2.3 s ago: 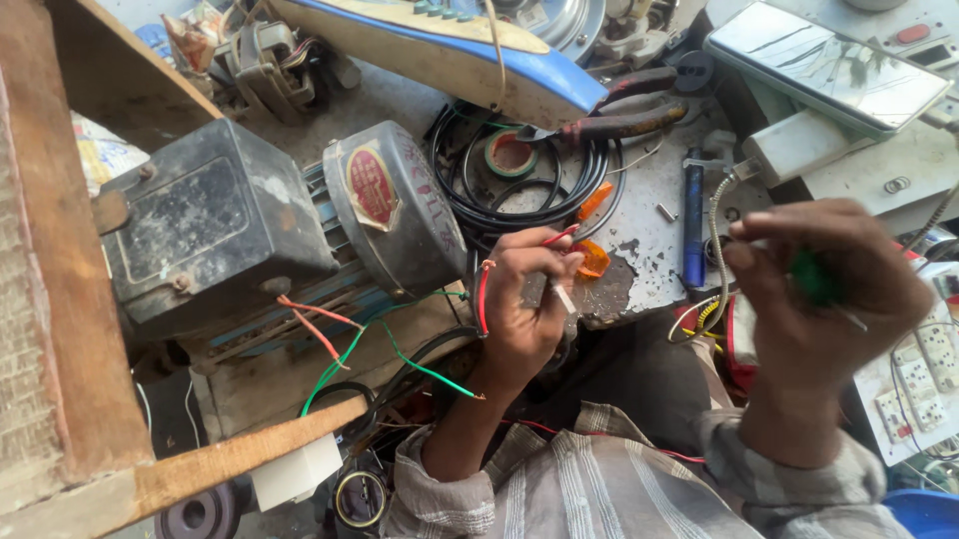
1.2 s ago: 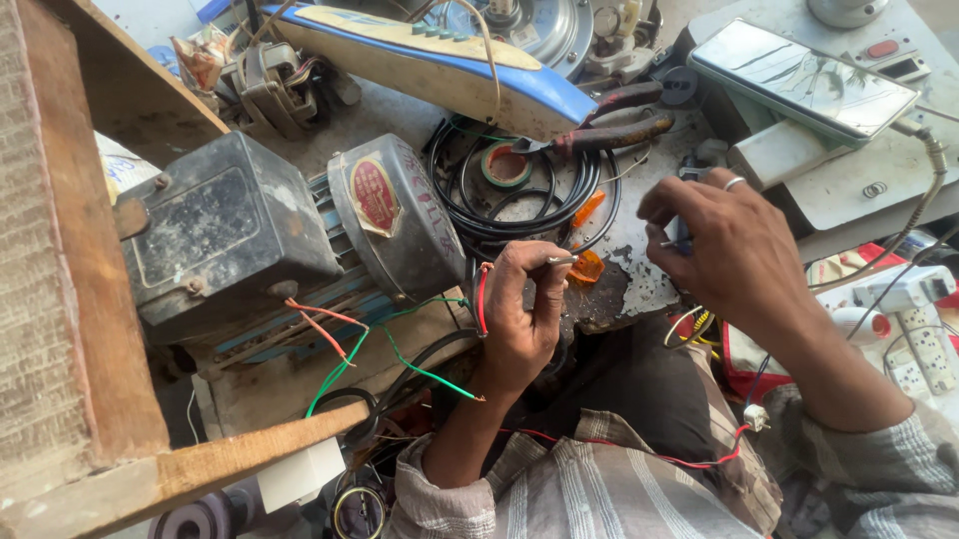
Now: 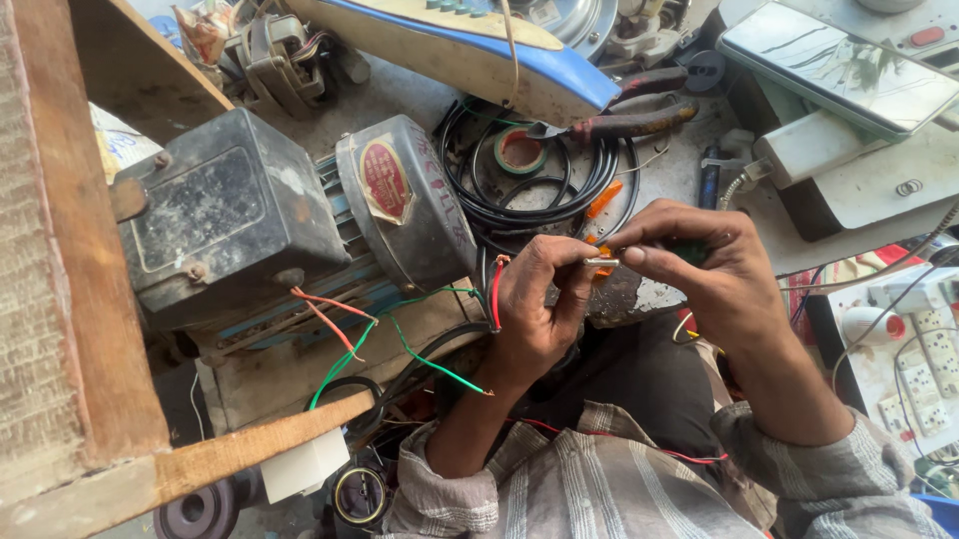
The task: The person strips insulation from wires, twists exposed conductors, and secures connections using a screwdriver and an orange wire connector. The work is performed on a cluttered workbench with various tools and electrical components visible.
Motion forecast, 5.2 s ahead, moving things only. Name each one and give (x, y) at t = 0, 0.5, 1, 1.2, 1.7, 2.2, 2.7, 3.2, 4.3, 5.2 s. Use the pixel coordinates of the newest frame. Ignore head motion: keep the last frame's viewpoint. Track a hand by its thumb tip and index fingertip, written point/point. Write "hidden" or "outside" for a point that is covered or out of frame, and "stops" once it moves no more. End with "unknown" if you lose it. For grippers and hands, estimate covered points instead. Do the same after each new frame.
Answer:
green-handled screwdriver: (686, 252) (682, 245) (676, 235) (670, 235) (652, 245) (655, 249) (658, 248) (663, 250) (655, 253) (655, 245)
metal plug pin: (601, 262) (599, 259) (591, 254) (592, 254) (594, 253) (595, 256) (596, 257) (600, 256) (596, 263) (575, 241)
left hand: (593, 263)/(591, 251) (592, 260)/(589, 248) (588, 254)/(584, 243) (587, 254)/(583, 243) (588, 255)/(584, 244) (590, 260)/(585, 247) (589, 261)/(584, 248) (590, 264)/(586, 247) (580, 261)/(580, 252) (565, 255)/(550, 233)
right hand: (629, 258)/(615, 246) (632, 247)/(624, 235) (617, 250)/(621, 217) (616, 251)/(626, 225) (624, 245)/(612, 242) (621, 247)/(612, 231) (626, 249)/(624, 230) (618, 250)/(610, 236) (600, 259)/(600, 246) (604, 250)/(590, 236)

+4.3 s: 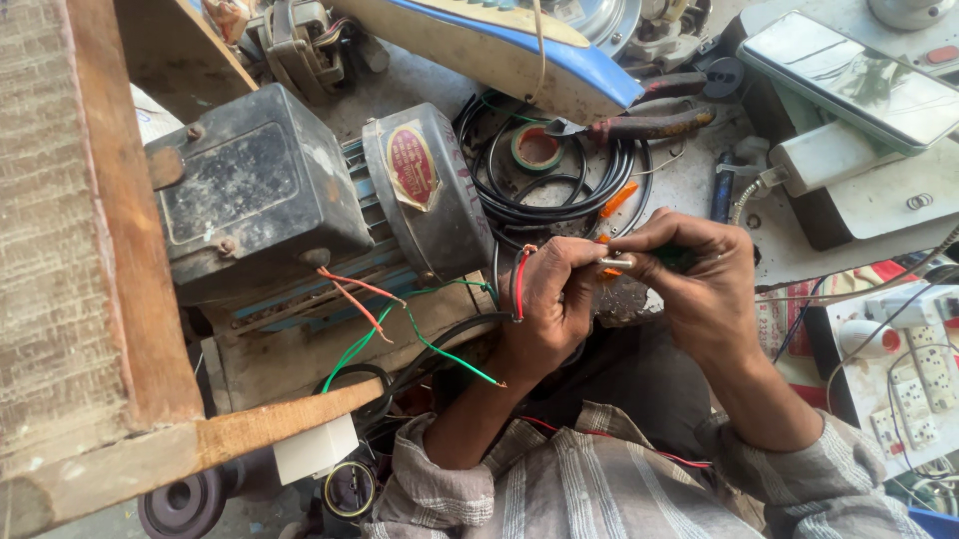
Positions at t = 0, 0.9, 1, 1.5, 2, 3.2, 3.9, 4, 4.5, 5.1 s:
green-handled screwdriver: (674, 258) (676, 249) (676, 248) (677, 243) (689, 253) (726, 282) (685, 303) (684, 301) (675, 301) (669, 296)
metal plug pin: (616, 264) (596, 240) (595, 240) (615, 242) (592, 244) (564, 240) (589, 262) (587, 262) (589, 258) (586, 253)
left hand: (601, 260)/(602, 251) (586, 253)/(573, 231) (586, 253)/(572, 229) (589, 259)/(571, 210) (580, 235)/(607, 232) (575, 252)/(580, 241) (599, 266)/(599, 256) (595, 265)/(596, 255) (593, 260)/(596, 250) (591, 258)/(593, 246)
right hand: (618, 260)/(619, 247) (624, 250)/(611, 236) (623, 250)/(612, 237) (614, 258)/(621, 241) (623, 254)/(610, 239) (686, 295)/(678, 247) (646, 303)/(665, 278) (646, 301)/(664, 278) (639, 295)/(657, 273) (639, 290)/(651, 268)

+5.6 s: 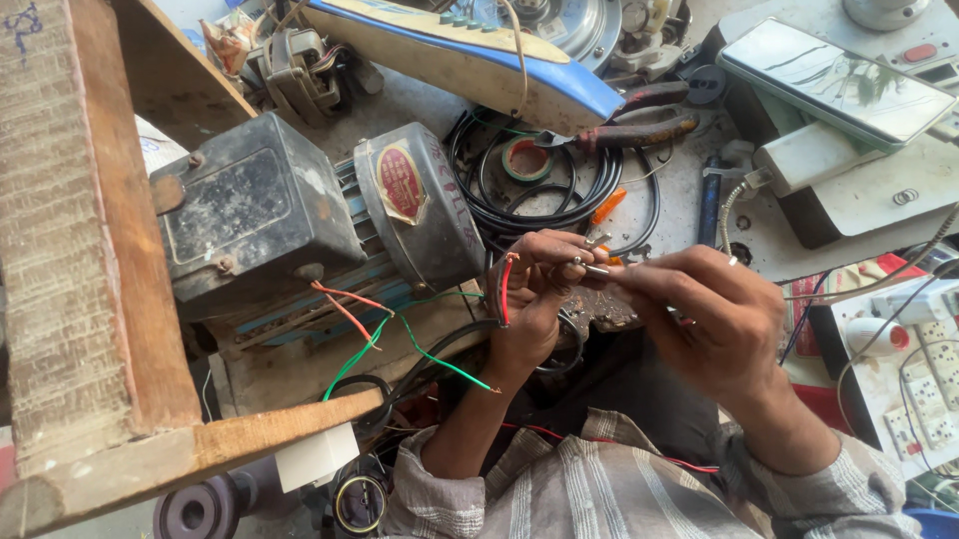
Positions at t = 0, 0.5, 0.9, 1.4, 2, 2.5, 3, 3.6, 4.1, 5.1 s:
green-handled screwdriver: (653, 293) (656, 289) (663, 286) (669, 293) (629, 285) (627, 289) (629, 297) stops
right hand: (624, 286)/(623, 266) (615, 287)/(612, 260) (618, 289)/(614, 264) (615, 290)/(609, 272) (604, 284)/(601, 258) (608, 278)/(604, 261) (606, 294)/(602, 268) (605, 289)/(597, 267) (626, 267)/(617, 279) (616, 272)/(604, 283)

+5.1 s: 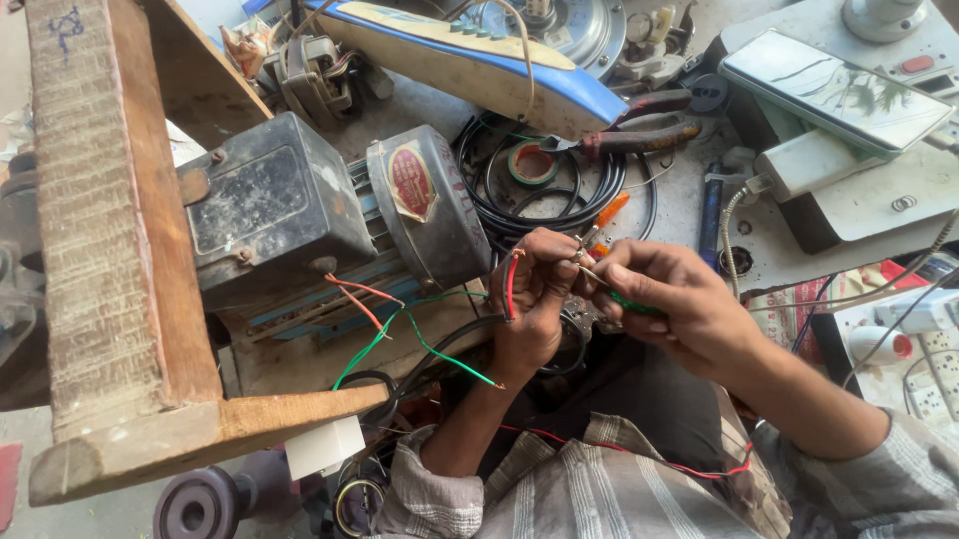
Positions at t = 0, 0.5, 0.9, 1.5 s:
green-handled screwdriver: (629, 301) (644, 295) (645, 302) (652, 305)
right hand: (621, 275)/(610, 286) (606, 294)/(612, 269) (608, 295)/(615, 273) (613, 289)/(613, 271)

